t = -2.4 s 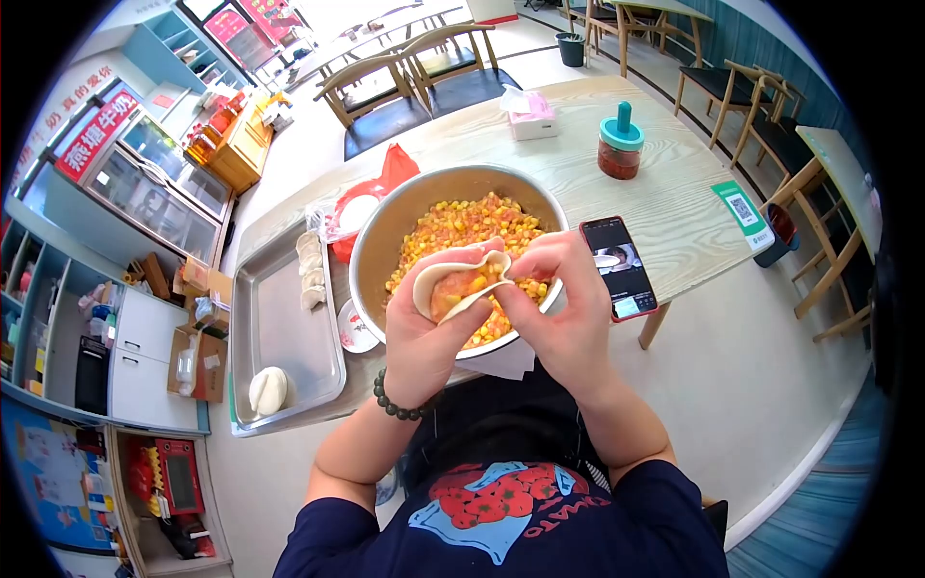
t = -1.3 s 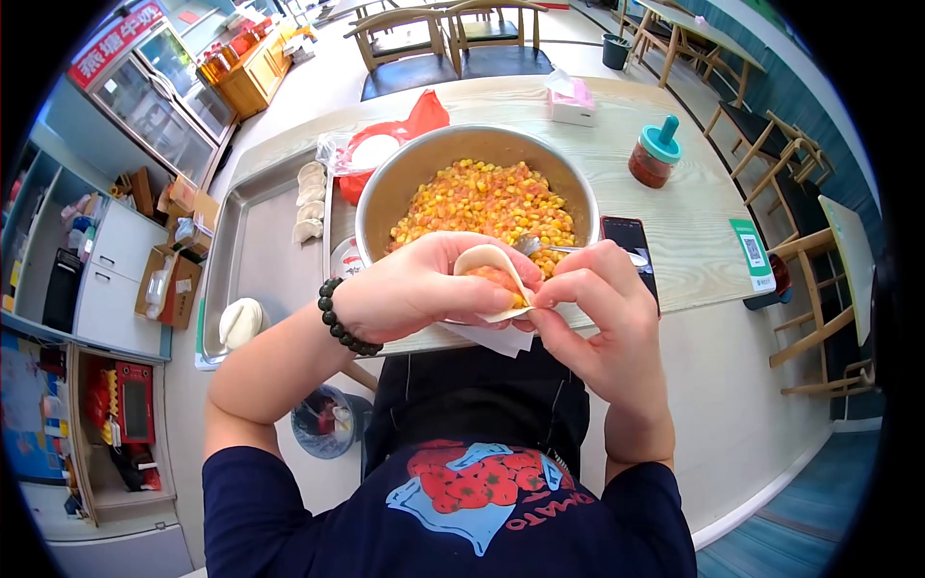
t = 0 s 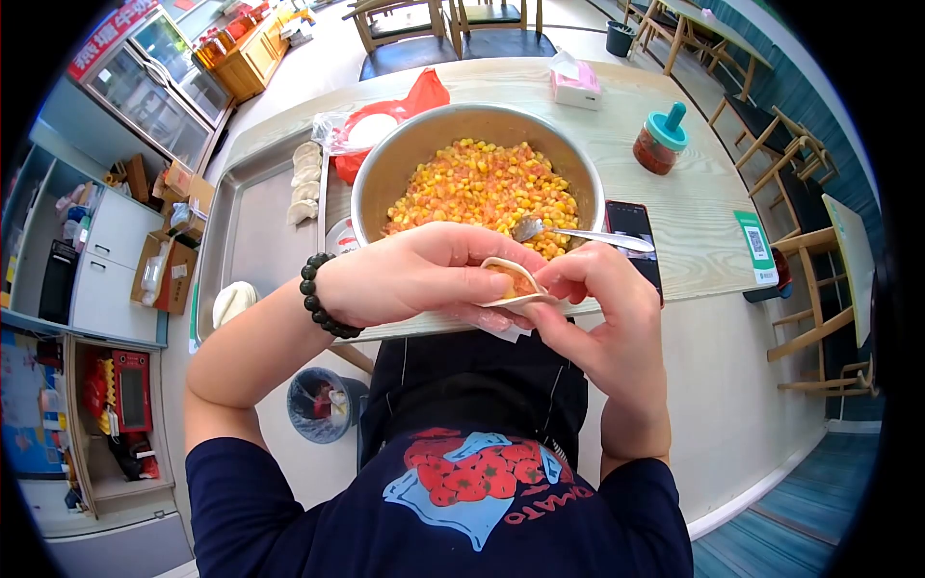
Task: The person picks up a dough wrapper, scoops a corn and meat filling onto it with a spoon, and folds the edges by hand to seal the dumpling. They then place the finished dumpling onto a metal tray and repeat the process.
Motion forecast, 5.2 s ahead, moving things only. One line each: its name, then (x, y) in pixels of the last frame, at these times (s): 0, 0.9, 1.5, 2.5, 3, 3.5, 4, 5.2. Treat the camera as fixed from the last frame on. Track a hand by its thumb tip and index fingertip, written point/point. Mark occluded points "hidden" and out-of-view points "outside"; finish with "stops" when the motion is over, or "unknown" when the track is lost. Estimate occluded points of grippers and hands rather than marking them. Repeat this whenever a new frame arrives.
white dough dumpling wrapper: (513, 285) (517, 268) (522, 272) (513, 294) (512, 308) (517, 293) (480, 282) (487, 311)
left hand: (509, 276)/(540, 269) (520, 265)/(556, 249) (515, 265)/(559, 254) (506, 221)/(552, 279) (507, 234)/(548, 310) (487, 225)/(552, 269) (475, 234)/(541, 233) (471, 219)/(546, 284)
right hand: (540, 305)/(556, 289) (552, 284)/(563, 272) (546, 282)/(559, 271) (533, 289)/(544, 274) (532, 290)/(539, 278) (510, 305)/(523, 263) (512, 286)/(522, 270) (489, 317)/(485, 315)

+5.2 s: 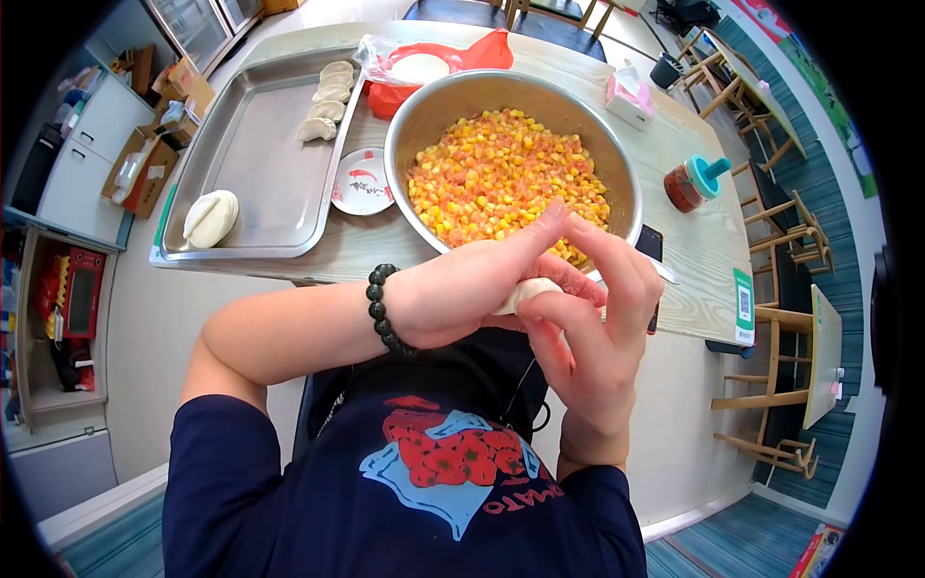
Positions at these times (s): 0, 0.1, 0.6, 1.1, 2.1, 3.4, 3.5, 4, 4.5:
white dough dumpling wrapper: (529, 295) (526, 294) (506, 283) (485, 272) (484, 261) (304, 77) stops
white dough dumpling wrapper: (210, 217) (210, 217) (210, 217) (210, 217) (210, 217) (210, 217) (210, 217) (213, 218) (239, 127)
left hand: (560, 198)/(596, 287) (555, 198)/(595, 289) (512, 189)/(588, 263) (515, 198)/(582, 243) (451, 168)/(554, 212) (229, 139)/(229, 137) (216, 204)/(213, 197) (194, 212)/(190, 209) (206, 110)/(213, 112)
right hand: (534, 302)/(539, 301) (526, 312)/(533, 306) (542, 306)/(569, 281) (549, 295)/(573, 277) (508, 284)/(545, 238) (639, 328)/(630, 315) (638, 323)/(627, 310) (631, 328)/(624, 316) (507, 236)/(500, 179)

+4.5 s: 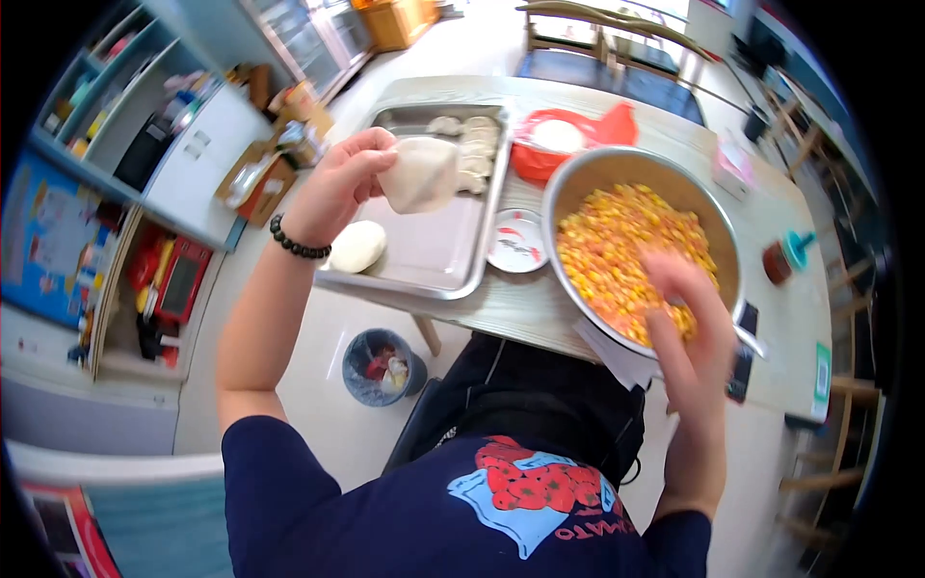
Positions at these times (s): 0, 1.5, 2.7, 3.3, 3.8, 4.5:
white dough dumpling wrapper: (419, 173) (425, 312) (527, 292) (533, 283) (660, 268) (674, 267)
metal spoon: (746, 337) (746, 337) (689, 253) (650, 327) (692, 258) (707, 271)
left hand: (391, 151)/(396, 153) (425, 315)/(450, 282) (506, 266)/(548, 252) (513, 246)/(554, 239) (640, 213)/(681, 232) (653, 217)/(698, 237)
right hand: (653, 314)/(654, 267) (416, 349)/(425, 279) (731, 288)/(724, 273) (695, 340)/(683, 332) (743, 303)/(733, 280) (756, 321)/(748, 295)

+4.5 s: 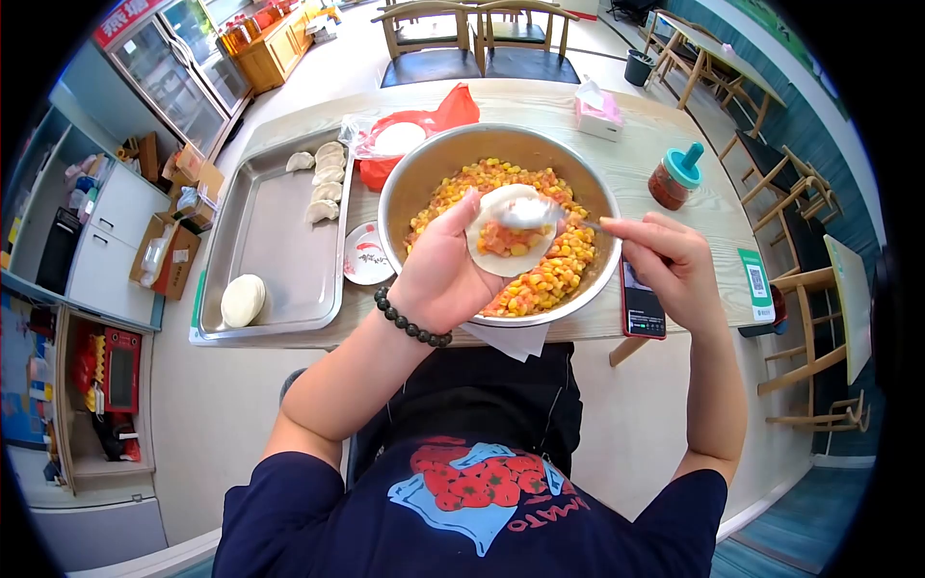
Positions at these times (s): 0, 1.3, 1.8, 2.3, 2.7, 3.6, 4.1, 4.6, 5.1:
white dough dumpling wrapper: (512, 230) (495, 234) (486, 219) (538, 283) (531, 281) (527, 295) (513, 302) (513, 302) (528, 306)
metal spoon: (569, 220) (594, 218) (596, 255) (566, 227) stops
left hand: (470, 189)/(530, 191) (458, 185)/(522, 193) (455, 175)/(510, 183) (496, 243)/(552, 261) (545, 308)/(539, 254) (521, 280)/(553, 280) (526, 310)/(545, 303) (525, 296)/(551, 286) (524, 301)/(556, 290)
right hand: (625, 253)/(603, 229) (659, 253)/(644, 226) (643, 273)/(633, 258) (534, 306)/(552, 302) (581, 315)/(602, 301) (562, 314)/(585, 294) (551, 314)/(568, 304) (553, 322)/(565, 310) (557, 326)/(571, 314)

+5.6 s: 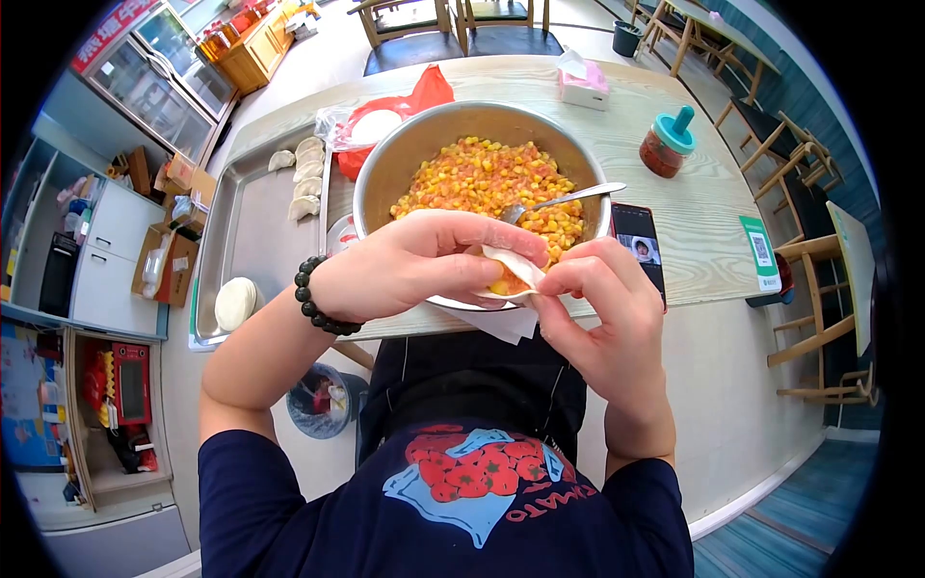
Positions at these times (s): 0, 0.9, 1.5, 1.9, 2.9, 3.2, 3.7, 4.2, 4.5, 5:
white dough dumpling wrapper: (509, 276) (517, 282) (510, 277) (504, 278) (494, 310) (498, 312) (473, 279) (473, 294) (411, 285) (276, 176)
left hand: (494, 277)/(536, 257) (506, 284)/(539, 261) (501, 278)/(541, 247) (495, 273)/(537, 257) (481, 239)/(534, 290) (473, 231)/(532, 265) (464, 233)/(515, 239) (425, 207)/(527, 248) (345, 221)/(443, 233) (278, 174)/(283, 172)
right hand: (542, 296)/(555, 284) (542, 282)/(552, 269) (532, 287)/(550, 282) (525, 287)/(535, 281) (512, 284)/(527, 271) (501, 299)/(506, 261) (505, 288)/(512, 270) (474, 310)/(483, 271) (447, 309)/(453, 225) (604, 198)/(607, 183)

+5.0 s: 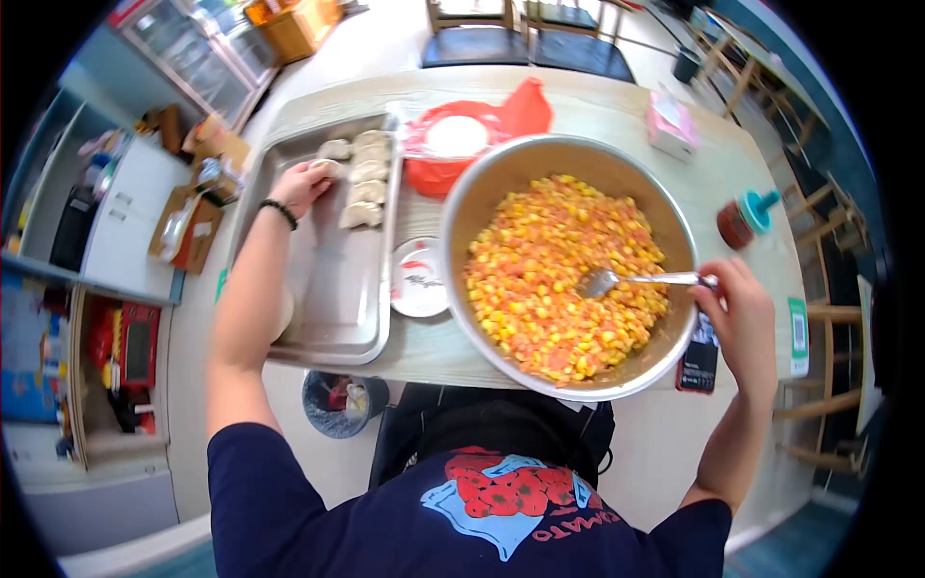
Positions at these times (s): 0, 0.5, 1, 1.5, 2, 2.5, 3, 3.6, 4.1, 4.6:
white dough dumpling wrapper: (285, 311) (285, 311) (285, 311) (285, 311) (285, 311) (285, 311) (276, 305) (256, 297) (282, 373) (322, 376)
metal spoon: (643, 279) (635, 231) (598, 338) (719, 392) (740, 402) (658, 286) (701, 333) (655, 350) stops
left hand: (330, 165)/(335, 163) (292, 250)/(296, 236) (277, 291)/(279, 266) (273, 266)/(282, 252) (257, 266)/(266, 249) (258, 299)/(257, 282) (272, 322)/(265, 316) (227, 306)/(248, 280) (280, 377)/(321, 353) (312, 404)/(308, 344)
right hand: (701, 294)/(707, 279) (699, 264)/(689, 243) (652, 342)/(628, 328) (769, 384)/(727, 333) (774, 404)/(744, 368) (715, 337)/(685, 307) (744, 398)/(733, 369) (545, 461)/(531, 421) (303, 406)/(312, 387) (369, 343)/(390, 294)

